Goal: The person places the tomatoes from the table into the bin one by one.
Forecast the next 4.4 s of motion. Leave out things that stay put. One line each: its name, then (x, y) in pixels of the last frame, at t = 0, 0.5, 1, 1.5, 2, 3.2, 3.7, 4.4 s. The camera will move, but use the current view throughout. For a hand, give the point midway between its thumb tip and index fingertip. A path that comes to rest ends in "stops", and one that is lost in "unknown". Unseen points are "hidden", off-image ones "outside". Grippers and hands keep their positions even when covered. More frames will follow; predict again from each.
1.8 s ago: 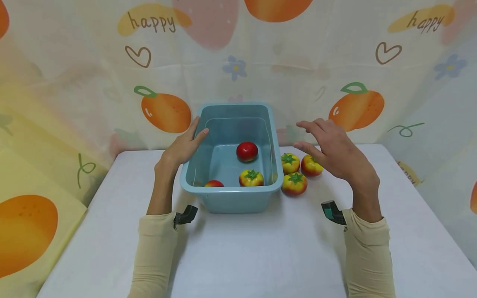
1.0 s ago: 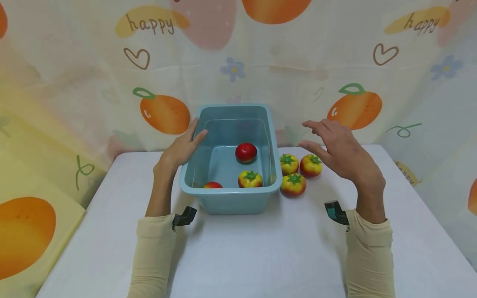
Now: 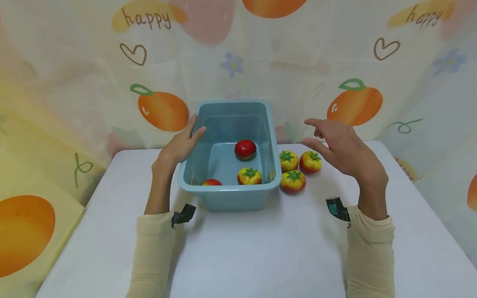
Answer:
yellow-red tomato: (310, 162) (310, 162) (310, 162) (310, 162) (310, 162) (312, 164) (313, 163) (315, 152)
right hand: (299, 133) (302, 133) (308, 139) (312, 157) (311, 156) (309, 170) (310, 170) (311, 162)

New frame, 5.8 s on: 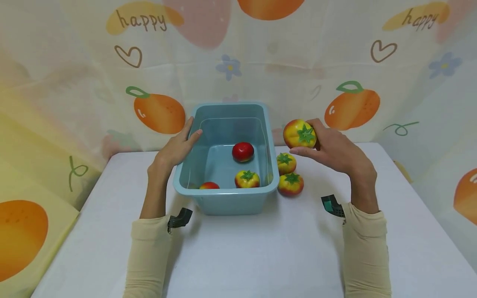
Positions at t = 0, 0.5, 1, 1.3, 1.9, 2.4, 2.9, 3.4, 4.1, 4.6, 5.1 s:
yellow-red tomato: (300, 135) (290, 138) (284, 137) (277, 137) (231, 186) stops
right hand: (293, 141) (287, 143) (279, 142) (272, 140) (253, 141) (272, 139) (287, 141) (293, 152) (292, 181) (285, 183) (284, 187)

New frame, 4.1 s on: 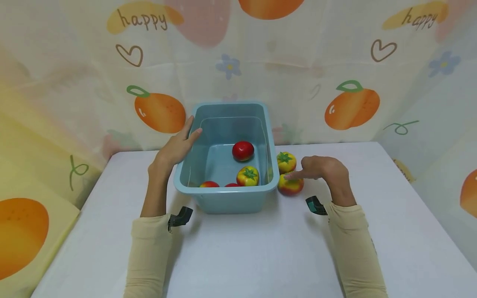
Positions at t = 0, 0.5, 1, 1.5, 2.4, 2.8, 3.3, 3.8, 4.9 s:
yellow-red tomato: (291, 184) (291, 184) (291, 183) (300, 178) (301, 160) (300, 156) (276, 142) (241, 151) (216, 145)
right hand: (292, 180) (285, 182) (284, 186) (294, 182) (294, 168) (294, 161) (269, 145) (248, 144) (271, 137)

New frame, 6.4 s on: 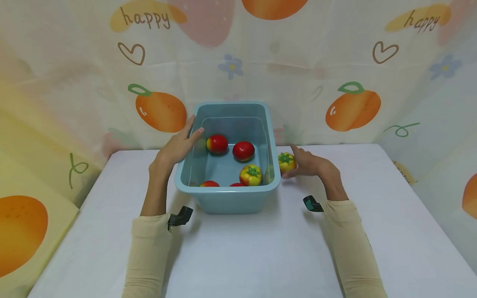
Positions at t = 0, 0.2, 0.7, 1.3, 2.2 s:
yellow-red tomato: (287, 163) (286, 163) (288, 162) (294, 155) (291, 145)
right hand: (280, 158) (280, 159) (282, 166) (290, 161) (288, 148)

